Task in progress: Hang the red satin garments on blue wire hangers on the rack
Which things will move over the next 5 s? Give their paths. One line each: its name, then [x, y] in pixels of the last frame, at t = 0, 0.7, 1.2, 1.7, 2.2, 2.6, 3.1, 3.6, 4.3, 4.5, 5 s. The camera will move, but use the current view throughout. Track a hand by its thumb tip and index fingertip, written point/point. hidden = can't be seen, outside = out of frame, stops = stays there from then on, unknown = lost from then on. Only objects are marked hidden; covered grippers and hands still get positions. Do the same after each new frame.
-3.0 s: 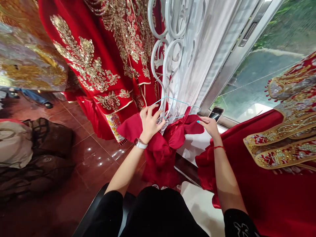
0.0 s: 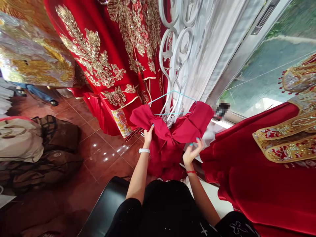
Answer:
red satin dress: [168, 144] [167, 145] [165, 143] [166, 143] [165, 148] [166, 152] [165, 151] [159, 151] [162, 149] [161, 149] [166, 152]
left hand: [154, 124]/[152, 126] [143, 123]/[127, 114] [143, 108]/[144, 101] [133, 104]/[134, 100] [135, 124]/[137, 121] [136, 134]/[140, 131] [139, 134]/[140, 137] [137, 129]/[133, 131] [142, 112]/[134, 99] [149, 110]/[148, 94] [151, 112]/[149, 117]
right hand: [186, 142]/[188, 134] [199, 118]/[207, 109] [198, 109]/[195, 105] [206, 107]/[202, 102] [197, 122]/[194, 122] [198, 124]/[196, 128] [185, 125]/[185, 122] [178, 115]/[180, 114] [184, 117]/[187, 117] [181, 117]/[183, 119] [193, 122]/[194, 122]

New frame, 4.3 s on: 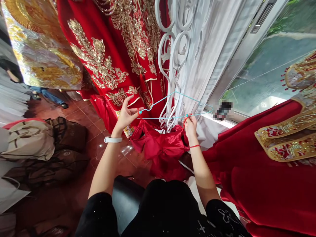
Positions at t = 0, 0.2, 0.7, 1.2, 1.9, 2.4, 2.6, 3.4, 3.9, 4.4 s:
red satin dress: [163, 147] [162, 148] [167, 150] [171, 158] [174, 151] [170, 149] [170, 148] [166, 148] [166, 146] [167, 145]
left hand: [143, 112]/[136, 100] [150, 110]/[149, 95] [152, 112]/[151, 116] [150, 114]/[147, 118] [147, 111]/[145, 115] [151, 112]/[153, 113] [152, 130]/[149, 120] [138, 137]/[139, 134] [136, 125]/[127, 128] [153, 117]/[148, 109]
right hand: [184, 117]/[187, 117] [181, 117]/[183, 119] [193, 121]/[194, 121] [218, 140]/[218, 139] [227, 113]/[223, 111] [198, 108]/[200, 109] [204, 110]/[201, 104] [150, 117]/[148, 116] [153, 119]/[151, 119] [154, 120]/[152, 120]

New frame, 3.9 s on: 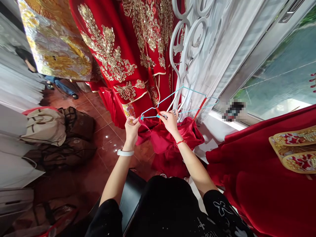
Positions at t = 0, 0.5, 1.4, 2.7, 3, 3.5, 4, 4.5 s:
red satin dress: [170, 144] [171, 142] [175, 142] [171, 140] [171, 137] [172, 137] [175, 136] [178, 138]
left hand: [142, 120]/[133, 122] [159, 113]/[155, 105] [157, 107]/[158, 106] [150, 122]/[148, 116] [147, 121]/[147, 119] [163, 111]/[158, 111] [163, 109]/[161, 102] [202, 116]/[202, 109]
right hand: [159, 115]/[157, 115] [160, 116]/[157, 115] [219, 129]/[219, 132] [172, 112]/[171, 105] [153, 109]/[153, 110] [159, 114]/[156, 113] [217, 117]/[224, 111] [218, 120]/[218, 121]

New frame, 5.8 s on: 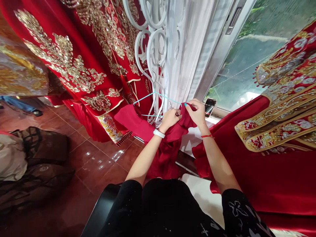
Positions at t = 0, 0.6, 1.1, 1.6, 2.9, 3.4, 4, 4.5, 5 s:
red satin dress: [168, 141] [166, 142] [164, 141] [159, 143] [157, 144] [157, 145] [158, 148] [159, 152] [158, 153]
left hand: [181, 116]/[182, 117] [178, 117]/[178, 113] [163, 144]/[166, 138] [146, 199]/[150, 197] [139, 120]/[122, 108] [127, 112]/[129, 108] [123, 124]/[126, 119] [129, 133]/[131, 132] [129, 137]/[123, 130]
right hand: [186, 105]/[185, 106] [179, 108]/[179, 105] unknown

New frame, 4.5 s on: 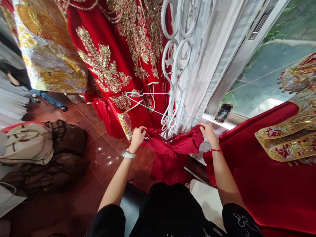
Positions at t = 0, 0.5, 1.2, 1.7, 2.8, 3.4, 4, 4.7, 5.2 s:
red satin dress: [171, 151] [171, 152] [172, 151] [173, 146] [163, 148] [163, 149] [170, 150] [174, 152] [171, 148]
blue wire hanger: [160, 105] [160, 105] [160, 105] [174, 108] [172, 108] [175, 109] [178, 109] [177, 112] [176, 108]
left hand: [145, 131]/[147, 130] [145, 134]/[140, 127] [140, 136]/[138, 137] [137, 133]/[126, 127] [134, 117]/[114, 109] [146, 110]/[132, 87] [153, 113]/[153, 116] [154, 114]/[153, 118] [153, 123]/[148, 111]
right hand: [201, 128]/[195, 125] [205, 127]/[203, 133] [203, 117]/[203, 115] [205, 109]/[207, 108] [180, 116]/[178, 117] [179, 120]/[177, 120] [201, 122]/[201, 122] [205, 111]/[208, 112] [201, 113]/[199, 105]

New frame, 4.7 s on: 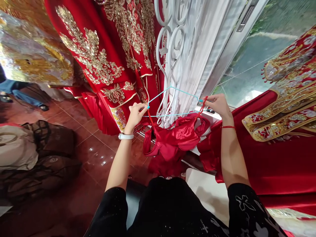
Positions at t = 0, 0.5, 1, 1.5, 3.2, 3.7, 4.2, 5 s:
red satin dress: [170, 142] [167, 139] [167, 139] [166, 137] [168, 139] [172, 137] [171, 136] [164, 132]
left hand: [149, 106]/[148, 111] [149, 115]/[142, 104] [147, 150]/[143, 151] [138, 125]/[136, 127] [147, 108]/[145, 108] [147, 106]/[145, 106] [148, 107]/[147, 107] [136, 116]/[134, 113]
right hand: [198, 101]/[201, 103] [194, 104]/[192, 96] [151, 115]/[148, 111] [152, 116]/[151, 116] [202, 119]/[201, 120] [209, 104]/[212, 102] [194, 101]/[194, 100] [144, 110]/[144, 111]

